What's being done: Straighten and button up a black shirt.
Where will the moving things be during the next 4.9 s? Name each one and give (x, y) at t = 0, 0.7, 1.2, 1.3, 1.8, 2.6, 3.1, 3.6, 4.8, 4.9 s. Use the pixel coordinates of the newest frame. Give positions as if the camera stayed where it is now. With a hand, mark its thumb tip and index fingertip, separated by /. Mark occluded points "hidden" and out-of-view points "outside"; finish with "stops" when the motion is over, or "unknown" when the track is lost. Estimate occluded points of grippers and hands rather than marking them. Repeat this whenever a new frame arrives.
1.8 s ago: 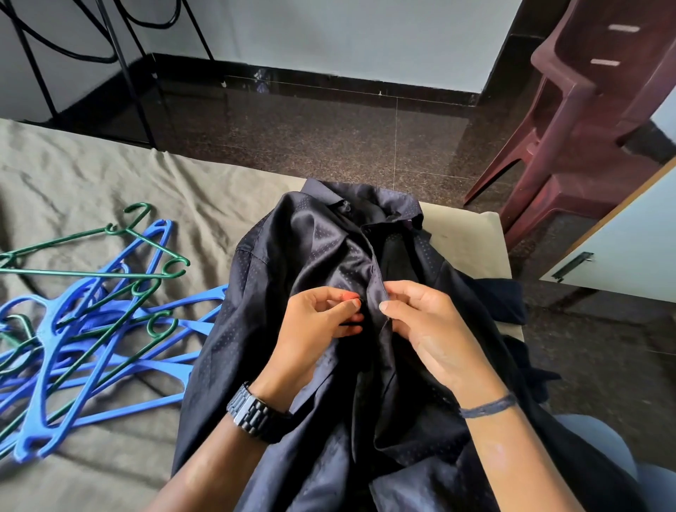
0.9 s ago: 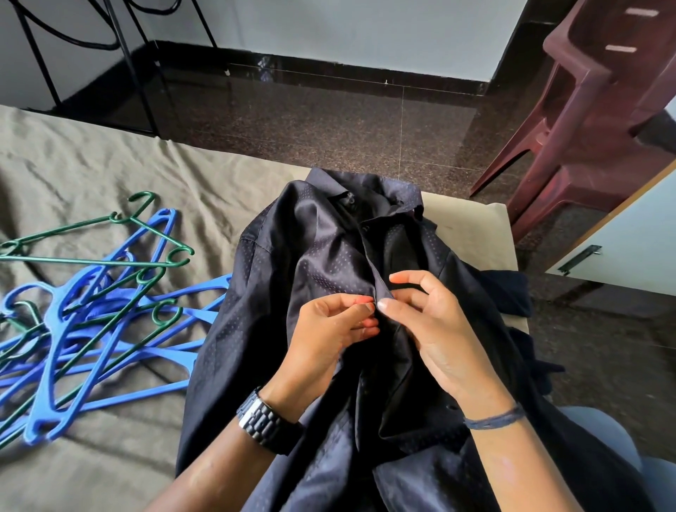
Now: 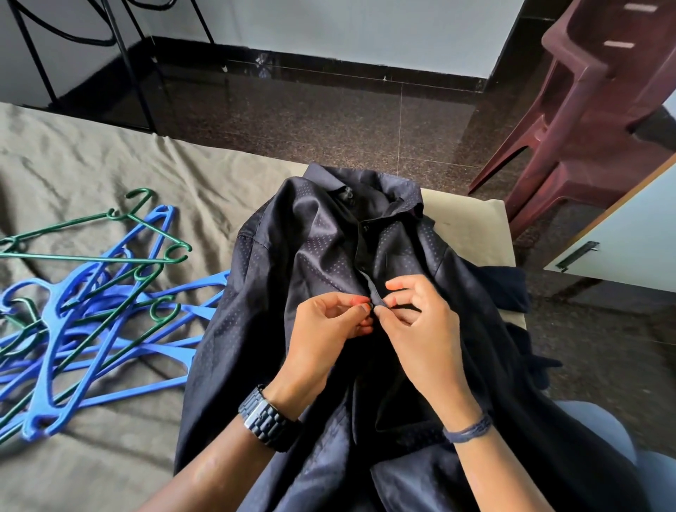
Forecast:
black button-up shirt: (365, 354) (363, 357) (363, 356) (362, 356) (362, 355) (366, 347) (356, 358) (370, 372) (377, 396) (378, 403)
left hand: (366, 305)/(371, 306) (366, 308)/(369, 307) (358, 311)/(360, 305) (361, 309)/(358, 305) (365, 304)/(354, 294) (365, 280)/(352, 276) (345, 319)/(349, 315) (369, 343)/(360, 314) (357, 392)/(360, 337) (365, 397)/(366, 362)
right hand: (375, 306)/(383, 285) (372, 306)/(387, 288) (366, 310)/(380, 288) (364, 314)/(382, 290) (361, 315)/(375, 286) (383, 284)/(399, 266) (362, 324)/(378, 318) (378, 331)/(403, 326) (408, 363)/(398, 364) (401, 365)/(394, 359)

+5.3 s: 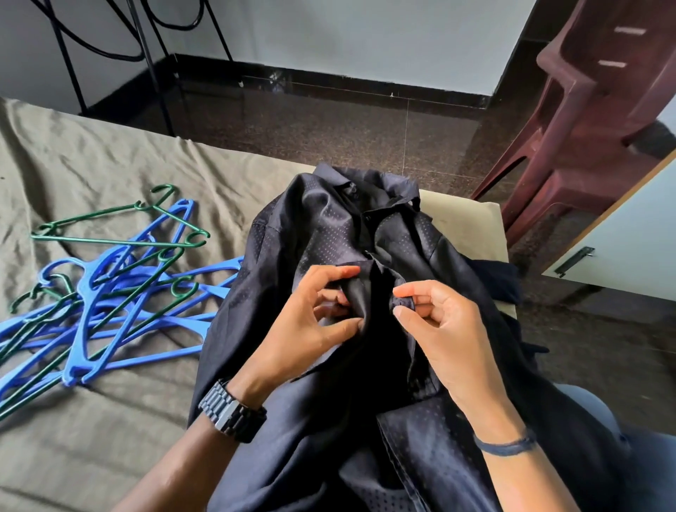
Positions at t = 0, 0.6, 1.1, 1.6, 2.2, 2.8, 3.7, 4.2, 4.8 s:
black button-up shirt: (375, 346) (368, 356) (366, 359) (373, 355) (374, 341) (375, 323) (373, 342) (379, 338) (376, 346)
left hand: (366, 322)/(361, 272) (348, 333)/(371, 324) (374, 321)/(377, 309) (378, 302)/(380, 298) (381, 275)/(376, 264) (366, 264)/(370, 252) (381, 310)/(386, 308) (380, 297)/(385, 295) (382, 307)/(388, 303)
right hand: (396, 306)/(392, 291) (387, 319)/(386, 300) (384, 321)/(390, 313) (394, 311)/(397, 298) (398, 282)/(414, 279) (406, 292)/(403, 285) (402, 330)/(408, 334) (407, 297)/(406, 298) (395, 305)/(392, 302)

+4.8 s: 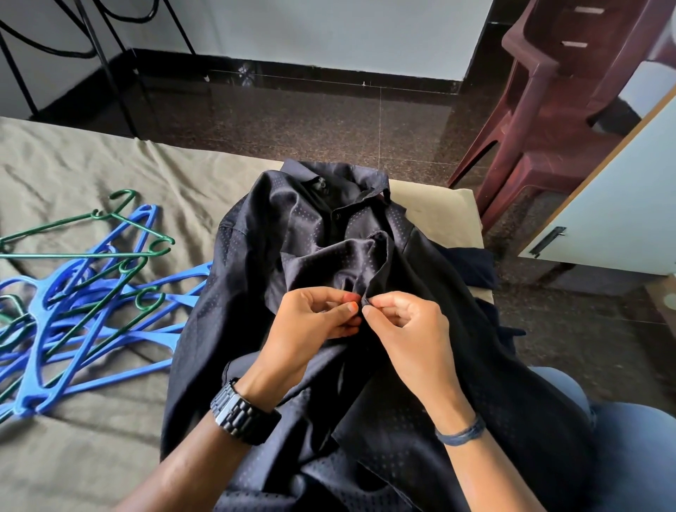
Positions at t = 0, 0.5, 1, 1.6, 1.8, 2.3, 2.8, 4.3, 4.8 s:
black button-up shirt: (349, 348) (351, 350) (354, 348) (356, 343) (360, 338) (360, 334) (362, 327) (365, 349) (365, 360)
left hand: (353, 307)/(360, 303) (364, 306)/(360, 296) (362, 302)/(365, 290) (359, 286)/(348, 278) (363, 265)/(357, 260) (362, 262)/(349, 261) (375, 268)/(350, 255) (357, 303)/(352, 304) (369, 334)/(383, 336)
right hand: (366, 305)/(362, 302) (366, 304)/(362, 291) (373, 306)/(382, 286) (372, 287)/(383, 271) (377, 268)/(388, 259) (377, 261)/(382, 257) (383, 263)/(377, 261) (431, 307)/(426, 296) (403, 331)/(407, 315)

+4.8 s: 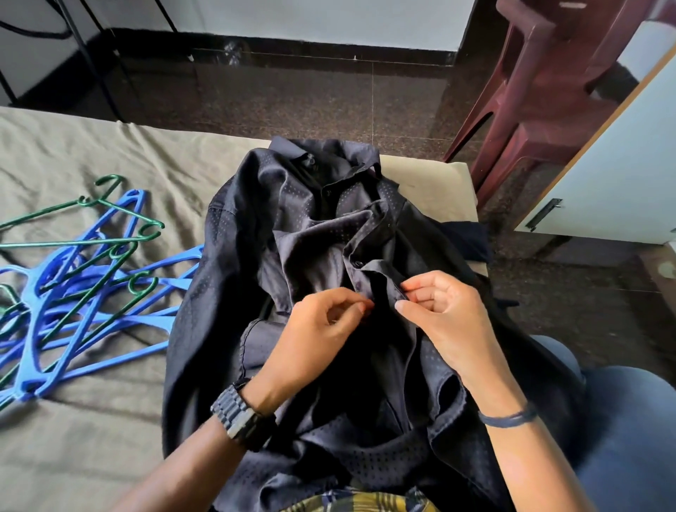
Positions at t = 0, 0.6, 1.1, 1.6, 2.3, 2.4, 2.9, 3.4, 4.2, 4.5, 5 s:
black button-up shirt: (357, 333) (362, 332) (356, 340) (359, 342) (358, 340) (358, 339) (356, 344) (345, 353) (351, 351) (342, 338) (339, 327)
left hand: (361, 308)/(374, 309) (363, 319)/(366, 304) (357, 322)/(334, 311) (353, 317)/(341, 306) (365, 309)/(337, 299) (365, 304)/(331, 294) (362, 327)/(363, 312) (353, 343)/(361, 317) (321, 341)/(313, 332) (318, 419)/(332, 399) (327, 286)/(318, 252)
right hand: (394, 303)/(398, 287) (374, 319)/(382, 291) (363, 325)/(374, 299) (369, 321)/(385, 297) (378, 305)/(396, 292) (377, 303)/(395, 290) (375, 291)/(381, 282) (343, 342)/(357, 319) (379, 330)/(383, 329) (333, 434)/(321, 395) (349, 291)/(347, 277)

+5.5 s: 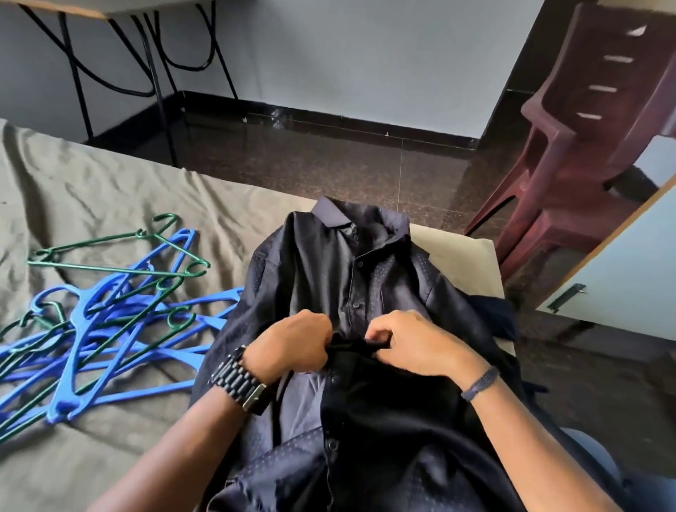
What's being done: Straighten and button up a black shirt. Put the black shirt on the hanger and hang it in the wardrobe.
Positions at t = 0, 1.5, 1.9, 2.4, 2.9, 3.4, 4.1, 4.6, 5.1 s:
black button-up shirt: (354, 364) (350, 302) (350, 302) (350, 302) (350, 302) (365, 311) (357, 311) (356, 295) (350, 300)
green plastic hanger: (129, 252) (137, 251) (156, 245) (194, 240) (275, 214) (416, 179) (423, 199) (394, 184) (392, 187)
left hand: (313, 345)/(316, 343) (139, 339)/(145, 352) (140, 344)/(144, 345) (182, 261)/(180, 266) (267, 265)/(265, 247) (366, 223)/(372, 223) (317, 201)/(321, 198) (331, 173)/(335, 161) (347, 192)/(331, 200)
right hand: (374, 350)/(364, 349) (199, 271)/(207, 279) (211, 279)/(217, 270) (263, 269)/(251, 260) (330, 282)/(325, 273) (451, 188)/(442, 193) (463, 188)/(453, 195) (443, 177)/(432, 186) (441, 179)/(429, 189)

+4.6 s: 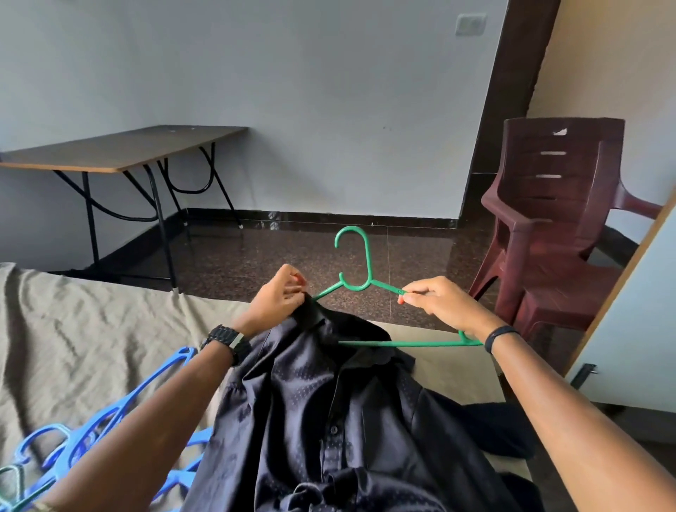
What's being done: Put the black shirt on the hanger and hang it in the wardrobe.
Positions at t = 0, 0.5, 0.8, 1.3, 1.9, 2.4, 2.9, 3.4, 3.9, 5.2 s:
black button-up shirt: (338, 422) (332, 431) (329, 419) (321, 430) (334, 429) (335, 410) (332, 391) (358, 338) (403, 302) (408, 292)
green plastic hanger: (359, 304) (357, 307) (340, 294) (304, 284) (291, 299) (315, 288) (335, 255) (381, 182) (444, 121) (455, 89)
left hand: (301, 295)/(303, 284) (315, 316)/(302, 323) (323, 286)/(319, 289) (286, 278)/(292, 281) (269, 303)/(282, 297) (299, 294)/(312, 279) (318, 257)/(296, 255) (356, 181)/(347, 171) (355, 143)/(341, 150) (263, 139)/(236, 177)
right hand: (404, 293)/(396, 302) (403, 295)/(393, 305) (376, 289)/(371, 303) (408, 298)/(411, 295) (394, 329)/(396, 324) (404, 291)/(401, 300) (371, 264)/(378, 270) (408, 147)/(409, 155) (449, 78)/(442, 97) (468, 45)/(461, 58)

